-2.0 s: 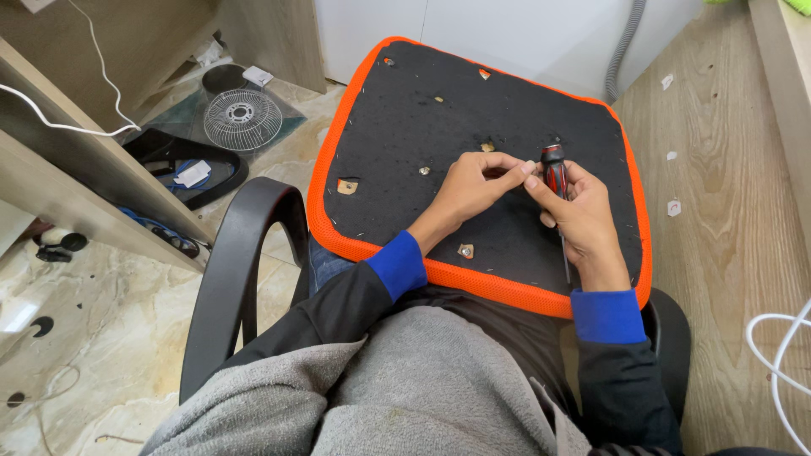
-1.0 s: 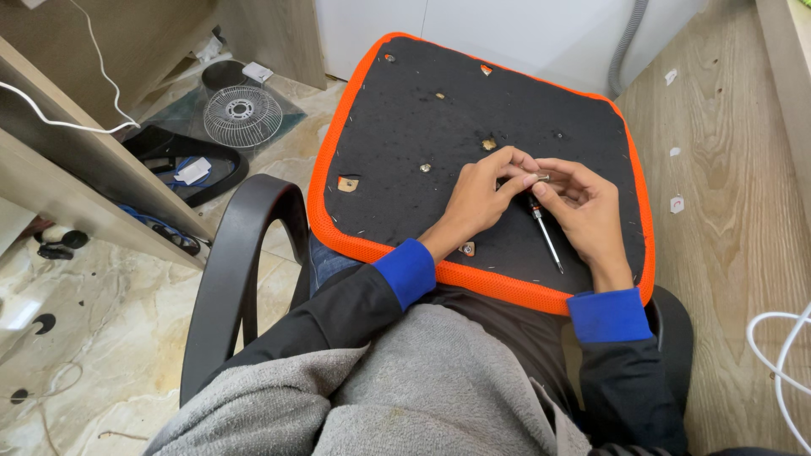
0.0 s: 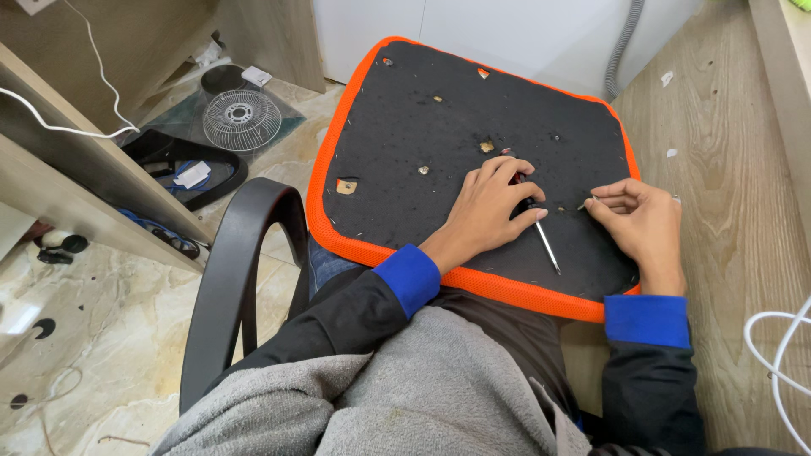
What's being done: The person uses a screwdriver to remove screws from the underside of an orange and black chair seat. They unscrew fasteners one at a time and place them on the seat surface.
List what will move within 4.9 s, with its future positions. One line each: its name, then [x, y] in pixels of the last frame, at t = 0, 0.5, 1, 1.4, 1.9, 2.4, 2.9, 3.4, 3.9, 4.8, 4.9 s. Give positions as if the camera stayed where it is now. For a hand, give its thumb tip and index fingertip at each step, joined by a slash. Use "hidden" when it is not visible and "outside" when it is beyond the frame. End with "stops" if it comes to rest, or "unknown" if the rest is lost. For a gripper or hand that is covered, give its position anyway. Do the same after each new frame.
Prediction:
red and black screwdriver: [535, 214] [535, 214] [535, 214] [535, 214] [535, 214] [535, 214] [524, 203] [602, 178] [684, 159] [673, 158] [657, 158]
small metal screw: [583, 205] [568, 202] [565, 202] [564, 203] [563, 200] [565, 203] stops
right hand: [590, 204]/[598, 194] [575, 200]/[583, 191] [567, 206]/[571, 193] [568, 208]/[571, 194] [567, 207]/[571, 193] [576, 191]/[589, 173] [514, 200]/[533, 183] [618, 158]/[594, 158] [694, 154]/[729, 141] [678, 157]/[735, 127] [661, 156]/[714, 125]

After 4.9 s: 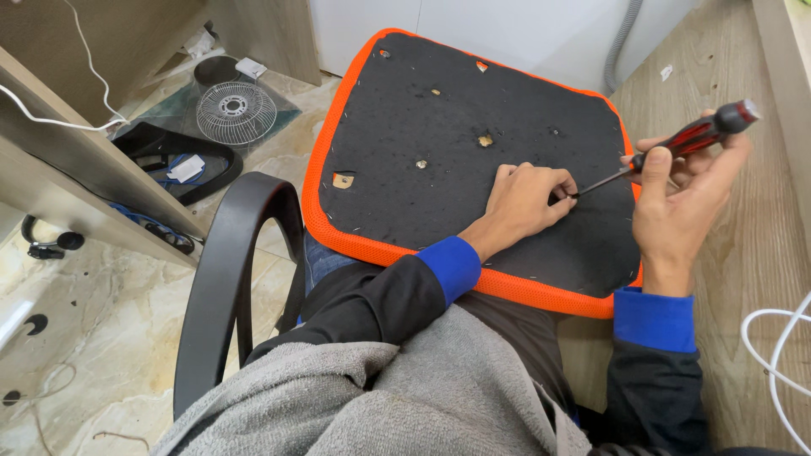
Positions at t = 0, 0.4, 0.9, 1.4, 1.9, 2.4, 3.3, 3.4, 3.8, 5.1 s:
right hand: [660, 152]/[713, 120] [648, 149]/[703, 119] [651, 149]/[708, 119] [647, 154]/[703, 124] [644, 166]/[732, 115] [650, 159]/[725, 116] [649, 161]/[736, 113] [653, 159]/[739, 116] [651, 163]/[737, 117] [642, 152]/[718, 107]

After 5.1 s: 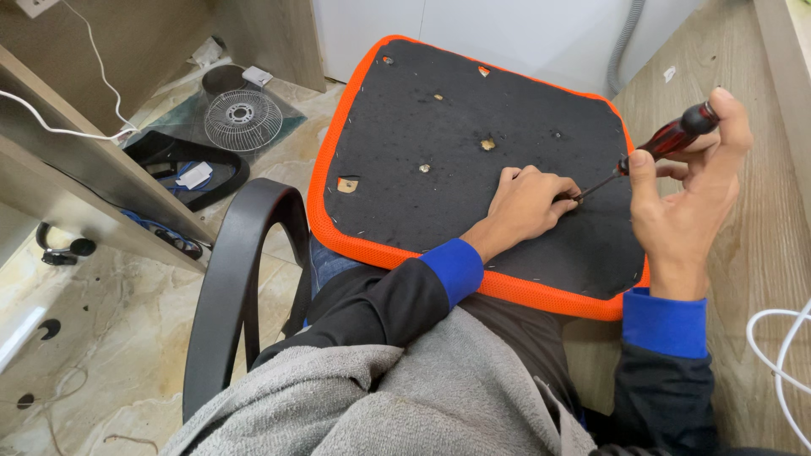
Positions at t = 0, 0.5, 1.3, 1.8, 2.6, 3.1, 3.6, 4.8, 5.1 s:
right hand: [642, 154]/[715, 108] [643, 154]/[715, 109] [664, 165]/[725, 114] [658, 160]/[712, 112] [643, 154]/[713, 114] [646, 159]/[704, 111] [647, 154]/[707, 104] [638, 154]/[716, 106] [655, 153]/[718, 100]

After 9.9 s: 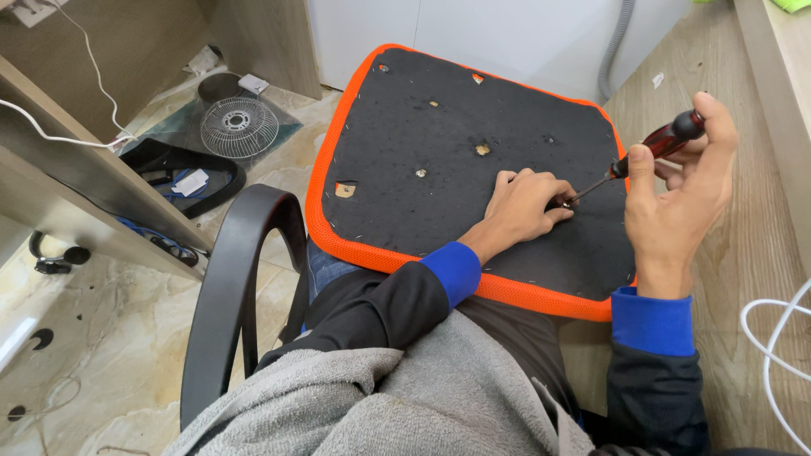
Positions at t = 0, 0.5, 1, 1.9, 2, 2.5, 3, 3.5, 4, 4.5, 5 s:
right hand: [640, 145]/[698, 107] [638, 145]/[699, 105] [657, 145]/[708, 106] [654, 152]/[712, 101] [658, 153]/[713, 101] [653, 145]/[712, 100] [643, 151]/[702, 105] [650, 153]/[706, 102] [642, 150]/[697, 102] [647, 149]/[697, 102] [648, 146]/[694, 103]

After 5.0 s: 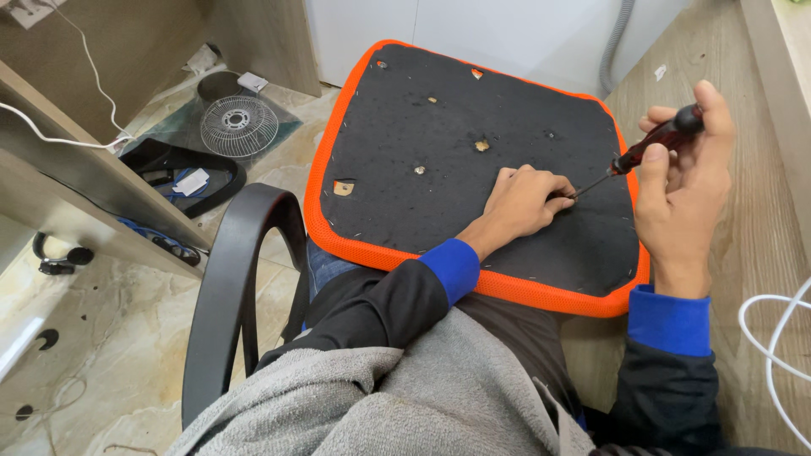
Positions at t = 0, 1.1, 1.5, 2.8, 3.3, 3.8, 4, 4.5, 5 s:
right hand: [649, 142]/[695, 98] [633, 137]/[687, 96] [633, 139]/[685, 97] [632, 144]/[688, 105] [645, 140]/[696, 104] [639, 143]/[696, 99] [645, 149]/[700, 98] [649, 147]/[700, 100] [642, 148]/[696, 97]

